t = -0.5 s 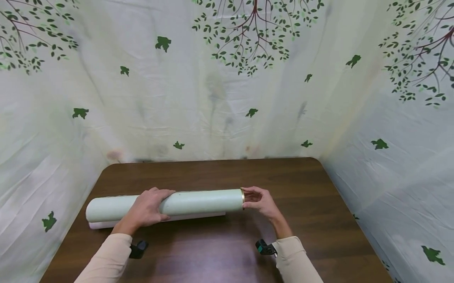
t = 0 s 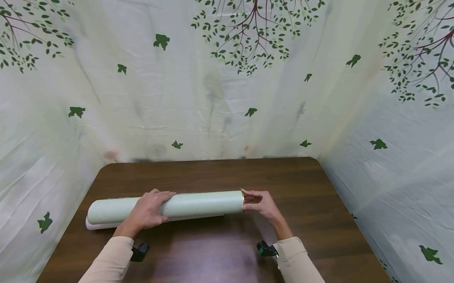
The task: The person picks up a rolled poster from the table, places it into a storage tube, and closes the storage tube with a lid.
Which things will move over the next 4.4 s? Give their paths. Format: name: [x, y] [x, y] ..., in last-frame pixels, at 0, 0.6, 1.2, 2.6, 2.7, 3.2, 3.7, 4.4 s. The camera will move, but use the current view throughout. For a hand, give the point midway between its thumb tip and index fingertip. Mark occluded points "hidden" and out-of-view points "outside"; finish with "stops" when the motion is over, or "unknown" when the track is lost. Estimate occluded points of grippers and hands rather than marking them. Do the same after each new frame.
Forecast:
pale green storage tube: [166, 206] [164, 207] [164, 208] [165, 207] [164, 206] [163, 206] [163, 206] [158, 211]
left hand: [167, 205] [164, 206] [165, 206] [163, 207] [162, 207] [161, 206] [161, 206] [157, 211]
right hand: [235, 198] [234, 202] [234, 202] [232, 200] [231, 199] [223, 198] [212, 201] [200, 207]

